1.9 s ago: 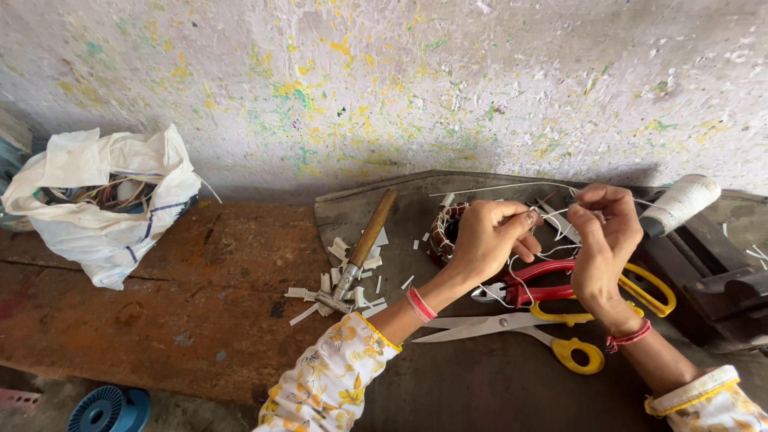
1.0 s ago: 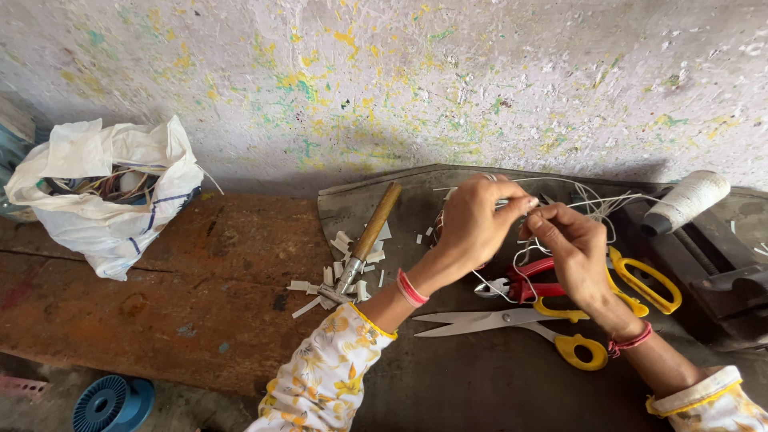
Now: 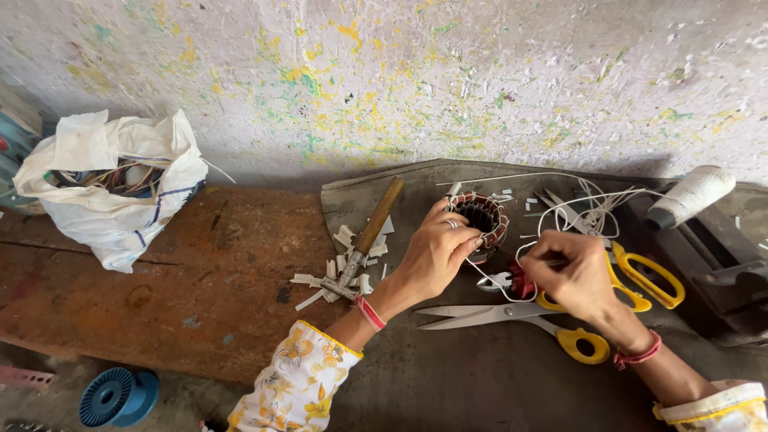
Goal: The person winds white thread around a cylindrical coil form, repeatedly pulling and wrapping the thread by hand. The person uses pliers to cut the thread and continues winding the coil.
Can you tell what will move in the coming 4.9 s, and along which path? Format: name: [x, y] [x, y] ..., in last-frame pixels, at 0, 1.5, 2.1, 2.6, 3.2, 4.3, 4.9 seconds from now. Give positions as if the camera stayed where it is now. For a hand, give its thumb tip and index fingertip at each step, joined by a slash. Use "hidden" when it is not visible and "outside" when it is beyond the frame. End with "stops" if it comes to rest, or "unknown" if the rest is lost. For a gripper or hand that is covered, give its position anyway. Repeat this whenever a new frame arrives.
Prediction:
white lacing thread: [510, 282] [486, 260] [484, 236] [497, 240] [509, 226] [453, 190] [469, 187]
cylindrical copper stator coil: [478, 226] [468, 244] stops
left hand: [477, 242]/[479, 235] [459, 180]/[478, 185] [485, 200]/[477, 183] [499, 211]/[492, 172] [503, 179]/[481, 139] [444, 135]/[441, 89] [457, 162]/[464, 118]
right hand: [530, 260]/[532, 268] [519, 260]/[517, 250] [488, 232]/[491, 173] [505, 217]/[503, 172] [517, 205]/[517, 164] [578, 205]/[559, 184] [510, 254]/[516, 219]

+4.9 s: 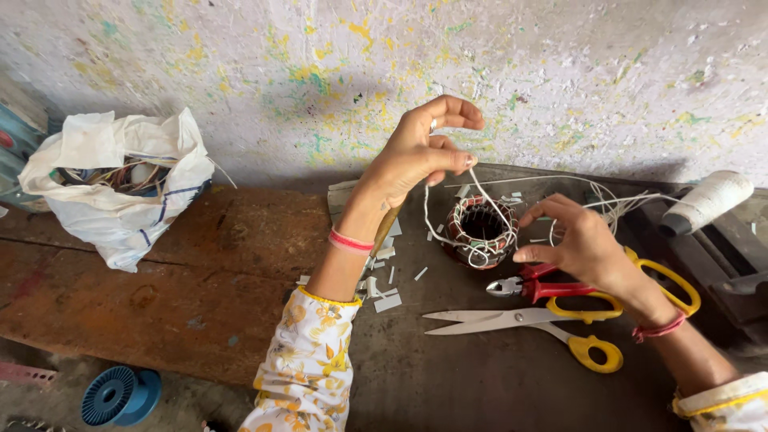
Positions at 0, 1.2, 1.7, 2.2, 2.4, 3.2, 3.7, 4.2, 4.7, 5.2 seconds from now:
white lacing thread: [480, 190] [517, 213] [512, 223] [558, 234] [544, 226] [547, 253] [544, 236] [542, 253] [530, 253] [552, 267]
left hand: [469, 164]/[476, 122] [511, 168]/[526, 131] [522, 188]/[539, 140] [526, 221]/[553, 186] [529, 215]/[547, 184] [519, 194]/[521, 188] [498, 259]/[501, 250] [447, 208]/[442, 201] [493, 233]/[490, 231] [479, 235]/[478, 232]
right hand: [518, 258]/[525, 224] [526, 251]/[540, 230] [527, 248]/[527, 246] [598, 202]/[611, 213] [529, 253]/[552, 224] [557, 229]/[552, 231] [563, 207]/[561, 214] [563, 224]/[552, 230] [553, 229]/[543, 237] [547, 242]/[546, 247]

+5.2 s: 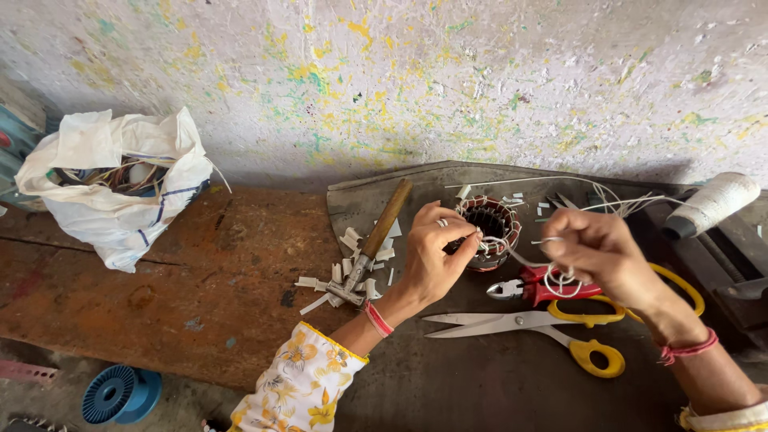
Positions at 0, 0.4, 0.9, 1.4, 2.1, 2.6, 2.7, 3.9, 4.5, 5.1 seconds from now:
white lacing thread: [554, 270] [513, 251] [513, 260] [499, 268] [507, 270] [513, 262] [515, 262] [530, 273] [537, 268] [530, 259]
left hand: [478, 237]/[477, 233] [474, 235]/[476, 233] [477, 253]/[489, 239] [487, 256]/[490, 239] [486, 256]/[486, 246] [476, 240]/[482, 229] [474, 242]/[481, 242] [473, 254]/[475, 228] [489, 250]/[496, 243] [496, 257]/[494, 241]
right hand: [549, 245]/[548, 250] [510, 271]/[525, 262] [504, 263]/[516, 255] [501, 291]/[504, 282] [511, 291]/[510, 285] [524, 283]/[525, 276] [525, 279]/[527, 273] [539, 291]/[547, 299] [549, 238]/[533, 253] [521, 259]/[536, 250]

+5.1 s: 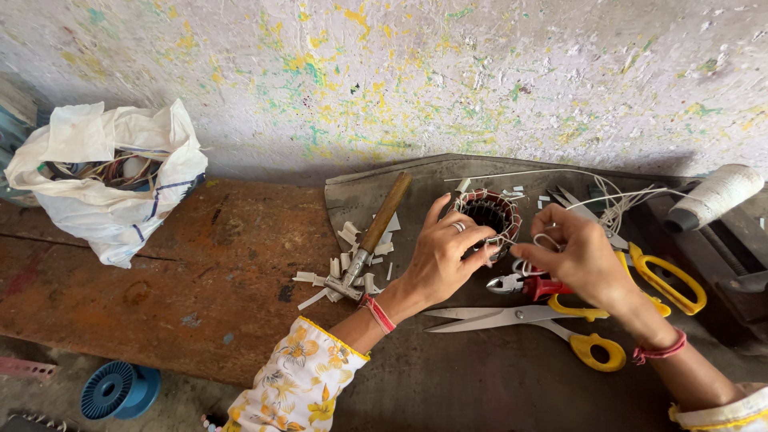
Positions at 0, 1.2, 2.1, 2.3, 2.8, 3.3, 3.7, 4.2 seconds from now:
white lacing thread: [528, 252] [529, 246] [482, 253] [486, 254] [486, 274] [521, 271] [521, 264] [513, 245]
left hand: [494, 250]/[492, 234] [493, 261]/[487, 229] [481, 246]/[488, 226] [497, 252]/[491, 210] [492, 248]/[486, 210] [491, 257]/[489, 232] [498, 255]/[488, 227] [493, 243]/[493, 227]
right hand: [519, 252]/[534, 243] [530, 232]/[529, 241] [489, 274]/[493, 274] [486, 275]/[493, 278] [484, 273]/[478, 276] [539, 220]/[531, 243] [530, 227]/[527, 252] [506, 240]/[520, 227]

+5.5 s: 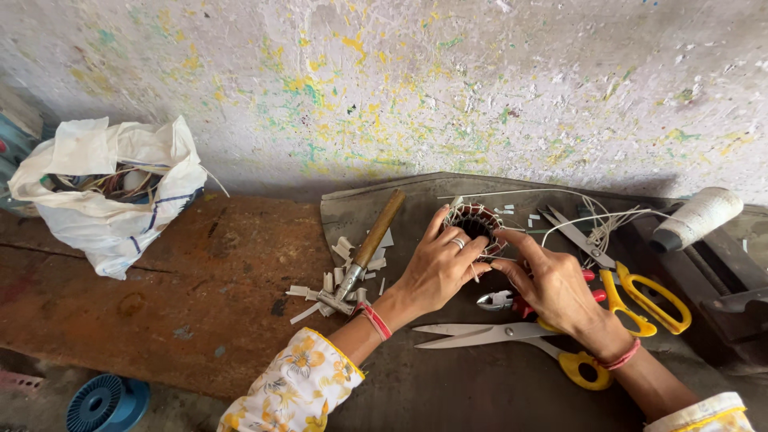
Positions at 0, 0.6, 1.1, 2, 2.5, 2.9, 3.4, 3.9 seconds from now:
white lacing thread: [482, 266] [487, 270] [485, 273] [487, 273] [481, 271] [481, 278] [533, 280] [522, 284]
left hand: [485, 269]/[484, 239] [459, 248]/[478, 224] [478, 262]/[477, 256] [477, 263]/[479, 244] [485, 274]/[483, 234] [499, 270]/[480, 246] [501, 275]/[484, 255] [491, 266]/[483, 255]
right hand: [499, 265]/[500, 235] [489, 284]/[506, 288] [487, 290]/[498, 291] [489, 292]/[500, 294] [492, 276]/[486, 298] [478, 294]/[487, 312] [545, 210]/[542, 241] [535, 240]/[531, 271]

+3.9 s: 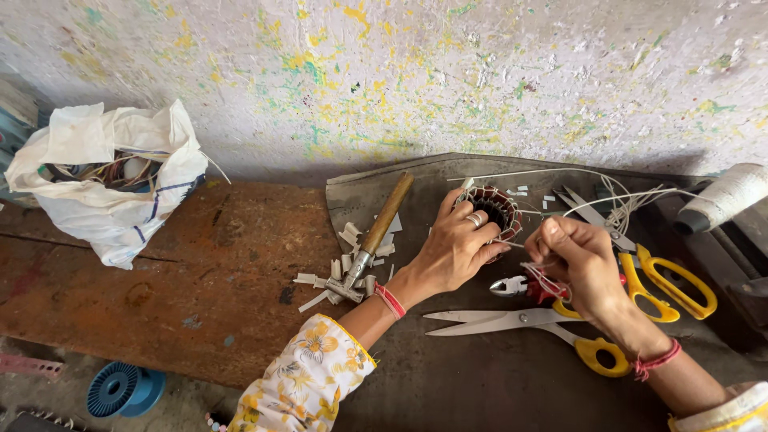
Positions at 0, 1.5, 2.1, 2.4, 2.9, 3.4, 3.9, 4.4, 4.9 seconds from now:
white lacing thread: [536, 266] [531, 284] [525, 278] [522, 269] [536, 281] [537, 280] [537, 284] [529, 285] [493, 249]
left hand: [503, 249]/[495, 238] [494, 246]/[490, 232] [492, 247]/[485, 233] [490, 246]/[485, 232] [492, 255]/[485, 214] [476, 231]/[478, 227] [523, 260]/[503, 215] [516, 228]/[489, 235] [522, 238]/[484, 239]
right hand: [551, 220]/[546, 252] [549, 220]/[533, 248] [511, 242]/[530, 240] [506, 258]/[520, 259] [523, 239]/[514, 248] [524, 238]/[514, 247] [525, 241]/[513, 258] [525, 224]/[519, 257] [494, 257]/[495, 285]

